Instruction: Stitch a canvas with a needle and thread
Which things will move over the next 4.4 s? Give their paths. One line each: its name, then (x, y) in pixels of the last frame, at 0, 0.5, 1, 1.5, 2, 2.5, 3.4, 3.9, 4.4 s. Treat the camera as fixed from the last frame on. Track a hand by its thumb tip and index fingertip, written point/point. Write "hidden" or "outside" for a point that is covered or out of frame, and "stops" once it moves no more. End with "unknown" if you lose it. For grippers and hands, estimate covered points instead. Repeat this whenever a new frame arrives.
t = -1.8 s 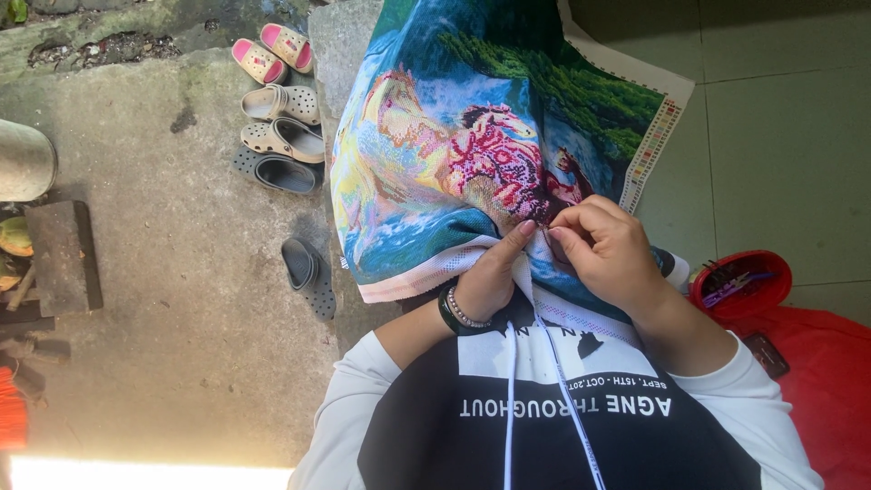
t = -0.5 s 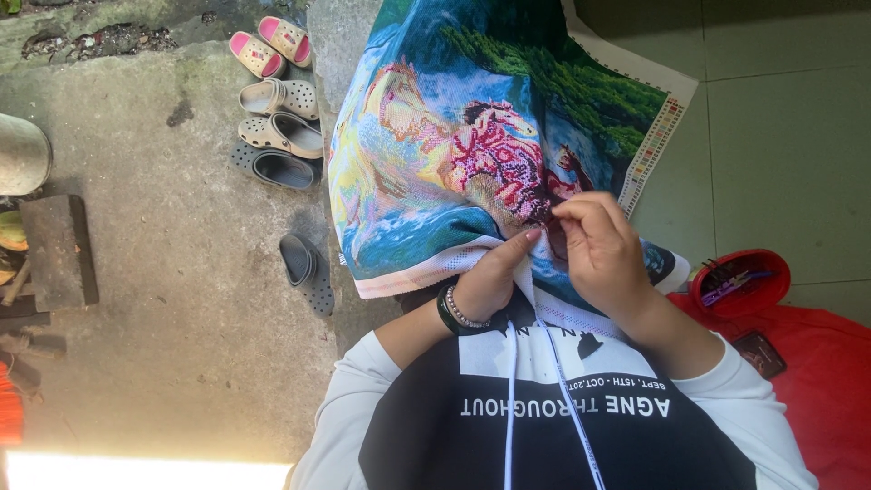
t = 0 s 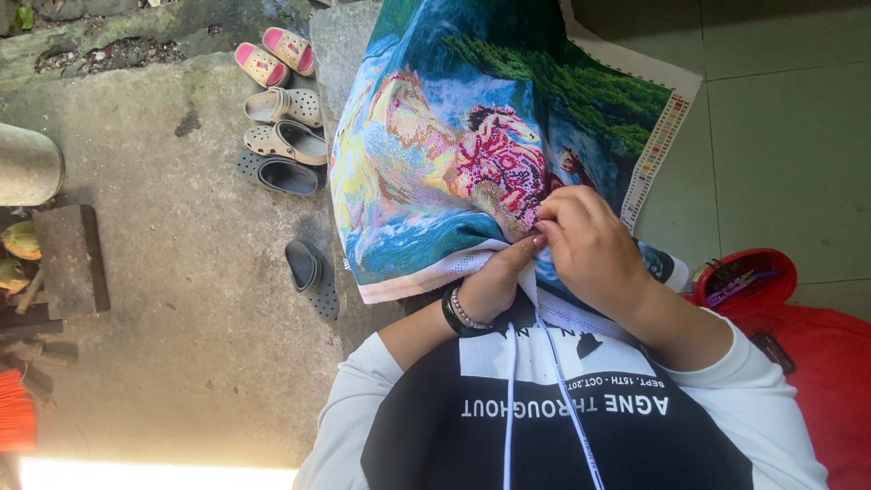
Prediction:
needle with red thread: (538, 222) (755, 127) (554, 222) (545, 225) (546, 227) (546, 229) (548, 229) (548, 222) (616, 385)
left hand: (540, 218)/(550, 211) (529, 237)/(531, 202) (525, 205)/(529, 193) (526, 201)/(535, 196) (529, 201)/(541, 201) (522, 208)/(531, 202) (543, 215)/(544, 198) (532, 246)/(522, 202) (522, 216)/(529, 191)
right hand: (542, 221)/(541, 219) (737, 131)/(728, 131) (575, 219)/(566, 215) (559, 231)/(548, 227) (562, 232)/(550, 228) (560, 230)/(552, 231) (558, 223)/(562, 225) (574, 228)/(564, 233) (661, 424)/(653, 425)

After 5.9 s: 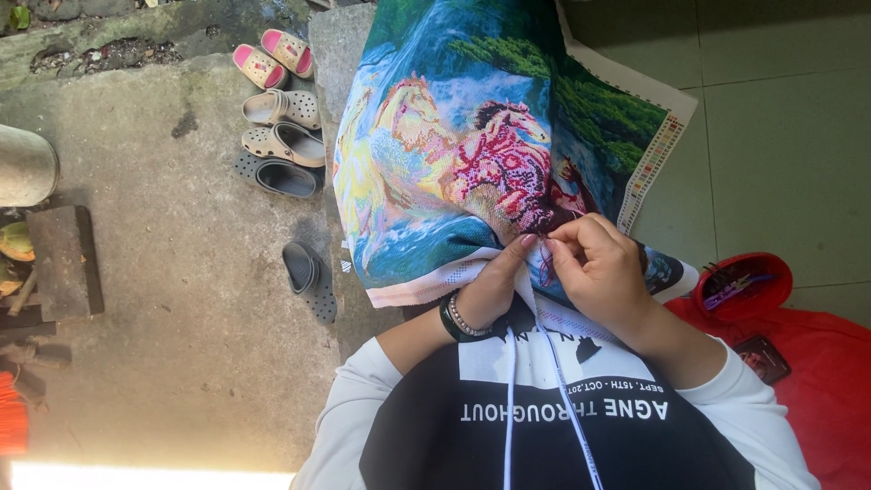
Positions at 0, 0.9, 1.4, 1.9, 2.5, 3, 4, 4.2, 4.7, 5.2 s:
needle with red thread: (543, 237) (543, 238) (541, 237) (543, 209) (773, 114) (547, 237) stops
left hand: (520, 219)/(533, 212) (527, 216)/(534, 199) (519, 215)/(530, 199) (533, 234)/(543, 223) (529, 238)/(525, 205) (529, 219)/(533, 215) (525, 219)/(534, 203) (518, 217)/(527, 206) (534, 225)/(531, 206) (534, 222)/(530, 202)
right hand: (558, 238)/(550, 240) (554, 229)/(548, 239) (551, 229)/(545, 237) (557, 223)/(545, 220) (785, 98)/(778, 99) (554, 243)/(550, 239) (557, 240)/(551, 237) (554, 237)/(546, 237) (551, 233)/(544, 238) (552, 230)/(545, 237)

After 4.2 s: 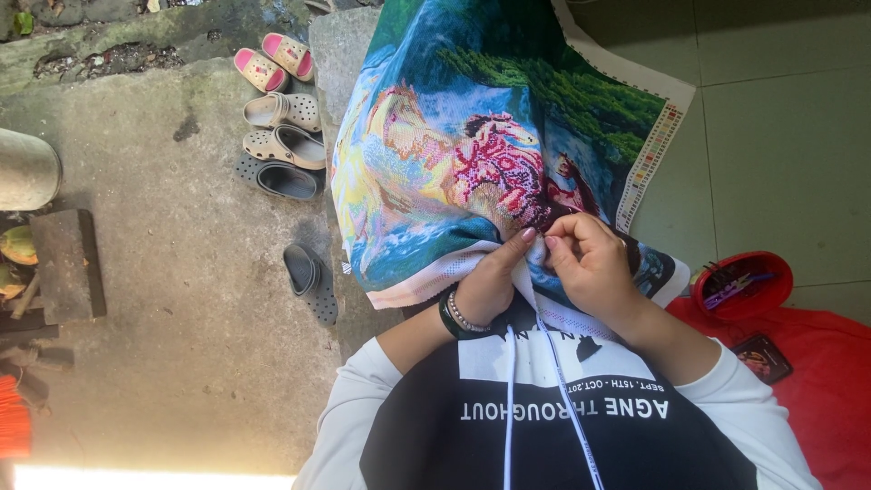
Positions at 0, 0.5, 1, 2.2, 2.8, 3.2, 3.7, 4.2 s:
needle with red thread: (543, 234) (539, 237) (540, 237) (544, 230) (507, 356) (521, 332) (549, 232) (548, 236)
left hand: (517, 218)/(527, 207) (533, 225)/(531, 206) (533, 223)/(529, 203) (538, 213)/(544, 211) (538, 226)/(554, 229) (532, 231)/(534, 210) (542, 221)/(549, 214) (538, 220)/(546, 215)
right hand: (554, 237)/(546, 237) (550, 234)/(543, 239) (551, 230)/(544, 238) (558, 224)/(553, 225) (516, 373)/(509, 382) (548, 341)/(530, 346) (561, 236)/(552, 231) (555, 236)/(552, 235)

